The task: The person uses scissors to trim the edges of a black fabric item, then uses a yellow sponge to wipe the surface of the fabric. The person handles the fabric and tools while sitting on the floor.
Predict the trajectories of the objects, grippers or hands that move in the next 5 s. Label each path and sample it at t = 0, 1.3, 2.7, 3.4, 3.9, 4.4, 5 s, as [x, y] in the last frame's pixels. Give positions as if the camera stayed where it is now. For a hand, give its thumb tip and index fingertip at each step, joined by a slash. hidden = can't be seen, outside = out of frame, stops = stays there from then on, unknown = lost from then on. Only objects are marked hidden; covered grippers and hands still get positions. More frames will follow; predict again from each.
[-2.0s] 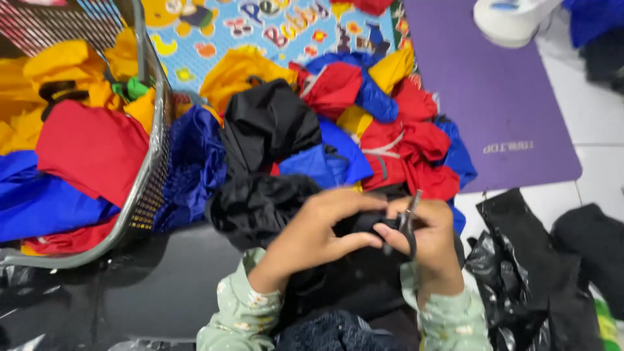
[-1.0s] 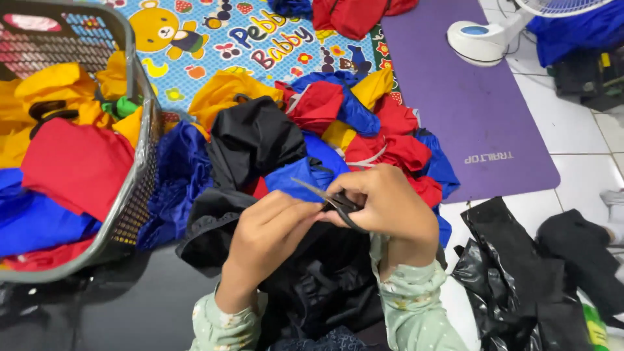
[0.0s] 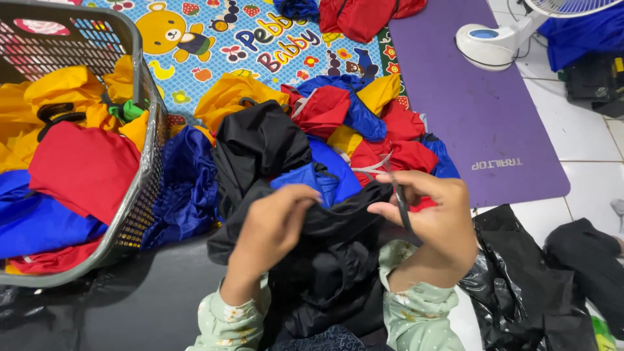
black-handled scissors: [401, 203] [401, 203] [356, 210] [493, 166] [495, 161] [433, 197] [350, 223]
black fabric cover with elastic edge: [317, 249] [331, 224] [320, 224] [328, 206] [336, 210] [326, 212] [314, 232]
left hand: [306, 202]/[319, 196] [309, 201]/[314, 191] [333, 212]/[346, 201] [271, 203]/[276, 186] [292, 217]/[293, 205] [279, 198]/[282, 177] [342, 254]/[319, 238]
right hand: [375, 208]/[381, 182] [368, 217]/[383, 178] [351, 221]/[346, 190] [464, 179]/[475, 156] [467, 170]/[483, 152] [419, 204]/[431, 181] [338, 226]/[335, 206]

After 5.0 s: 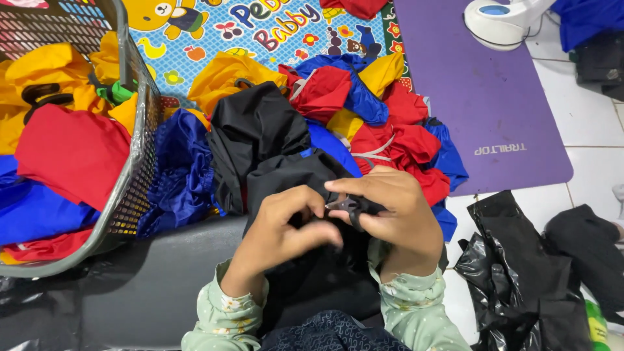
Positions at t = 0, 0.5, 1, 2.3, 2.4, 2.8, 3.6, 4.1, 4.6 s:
black-handled scissors: [349, 206] [373, 201] [404, 198] [352, 202] [352, 201] [353, 198] [351, 209] [385, 198] [390, 184]
black fabric cover with elastic edge: [312, 214] [319, 214] [317, 202] [308, 196] [308, 196] [308, 194] [309, 199] stops
left hand: [341, 238]/[317, 221] [330, 219]/[338, 202] [284, 167]/[290, 159] [315, 187]/[312, 172] [317, 189]/[315, 174] [318, 191]/[317, 177] [317, 195]/[322, 182] [319, 197]/[326, 187] [323, 210]/[325, 189]
right hand: [337, 209]/[334, 188] [361, 200]/[359, 185] [355, 213]/[388, 159] [340, 220]/[361, 203] [342, 219]/[361, 201] [345, 216]/[361, 199] [346, 227]/[361, 210] [353, 227]/[377, 179] [362, 182]/[374, 174]

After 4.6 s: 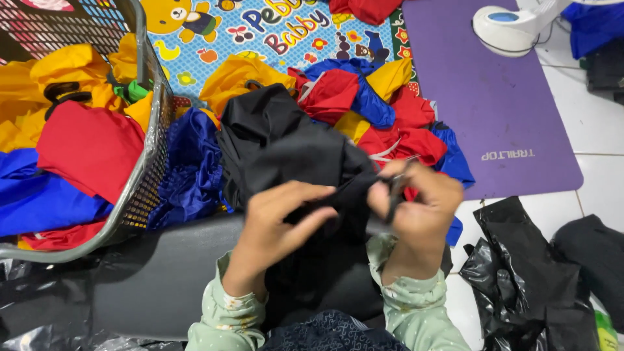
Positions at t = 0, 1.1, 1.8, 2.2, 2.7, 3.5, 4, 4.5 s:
black-handled scissors: [397, 187] [449, 154] [371, 199] [448, 152] [380, 191] [510, 191] [418, 206] [374, 215]
black fabric cover with elastic edge: [317, 200] [330, 178] [320, 190] [337, 191] [326, 190] [345, 210] [310, 202] [314, 220]
left hand: [331, 211]/[332, 191] [250, 194]/[263, 169] [281, 173]/[278, 163] [309, 204]/[316, 201] [300, 179]/[315, 166] [299, 216]/[307, 218] [301, 192]/[308, 182] [326, 213]/[333, 205]
right hand: [369, 185]/[381, 177] [425, 172]/[426, 151] [359, 190]/[357, 178] [416, 151]/[423, 144] [355, 193]/[362, 155] [504, 178]/[516, 169] [384, 224]/[421, 158] [356, 226]/[360, 181]

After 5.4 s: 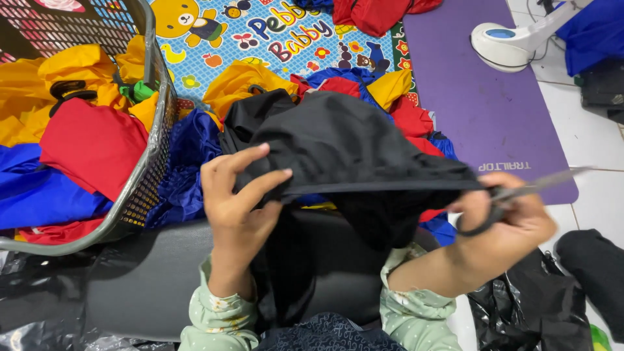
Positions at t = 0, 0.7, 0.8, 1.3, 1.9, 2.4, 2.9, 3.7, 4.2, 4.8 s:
black-handled scissors: [507, 196] [495, 160] [493, 158] [480, 158] [442, 144] [406, 143] [363, 222] [351, 214] [352, 217] [357, 217]
black fabric cover with elastic edge: [341, 171] [332, 199] [333, 198] [328, 202] [339, 217] [330, 212] [283, 197] [270, 177] stops
left hand: [277, 200]/[288, 172] [287, 180]/[283, 205] [285, 179]/[293, 201] [322, 203]/[317, 197] [339, 209]/[349, 190] [335, 199]/[338, 197] [318, 202]/[311, 196] [324, 202]/[319, 188] [330, 208]/[325, 196] [330, 210]/[324, 198]
right hand: [470, 192]/[486, 178] [473, 160]/[482, 150] [470, 161]/[479, 151] [459, 166]/[467, 155] [429, 144]/[435, 139] [383, 141]/[403, 131] [340, 246]/[365, 218] [336, 226]/[362, 215] [334, 228]/[364, 222] [339, 232]/[364, 218]

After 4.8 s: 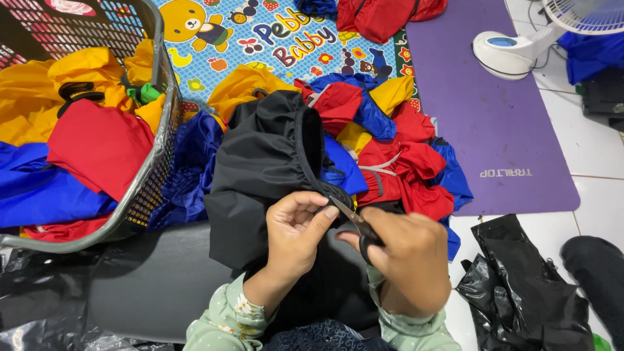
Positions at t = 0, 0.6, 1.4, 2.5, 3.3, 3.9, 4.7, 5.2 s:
black-handled scissors: [359, 223] [363, 222] [355, 219] [355, 222] [355, 222] [359, 225] [353, 221] [394, 210]
black fabric cover with elastic edge: [271, 180] [266, 179] [265, 178] [271, 180] [273, 181] [274, 182] [275, 181] [283, 189]
left hand: [333, 216]/[327, 204] [326, 211]/[320, 198] [332, 207]/[329, 194] [330, 212]/[328, 200] [333, 217]/[331, 204] [332, 214]/[331, 202] [330, 215]/[328, 202] [334, 226]/[342, 216]
right hand: [341, 237]/[366, 224] [337, 245]/[367, 218] [335, 234]/[369, 230] [332, 247]/[366, 227] [337, 238]/[365, 228] [332, 254]/[368, 227] [341, 234]/[362, 221] [361, 217]/[379, 181]

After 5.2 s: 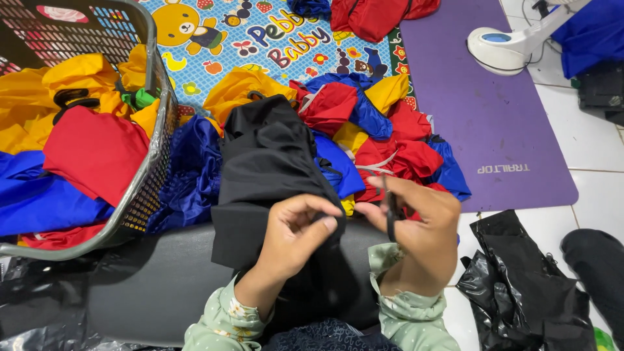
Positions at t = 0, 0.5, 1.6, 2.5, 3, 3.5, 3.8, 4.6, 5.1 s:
black-handled scissors: [389, 208] [407, 199] [380, 200] [412, 163] [412, 197] [348, 189] [342, 189] [379, 218] [373, 230]
black fabric cover with elastic edge: [278, 190] [298, 192] [310, 174] [331, 172] [328, 177] [314, 173] [290, 176] [301, 188] [302, 189]
left hand: [330, 226]/[338, 215] [331, 252]/[343, 217] [301, 181]/[308, 187] [269, 180]/[294, 199] [281, 174]/[300, 199] [296, 210]/[293, 175] [348, 321]/[366, 322] [321, 228]/[327, 212] [325, 231]/[325, 218]
right hand: [357, 215]/[372, 179] [373, 202]/[387, 181] [361, 191]/[365, 177] [394, 170]/[405, 155] [384, 194]/[395, 163] [336, 198]/[338, 186] [334, 198]/[333, 184] [365, 230]/[367, 212] [359, 232]/[361, 230]

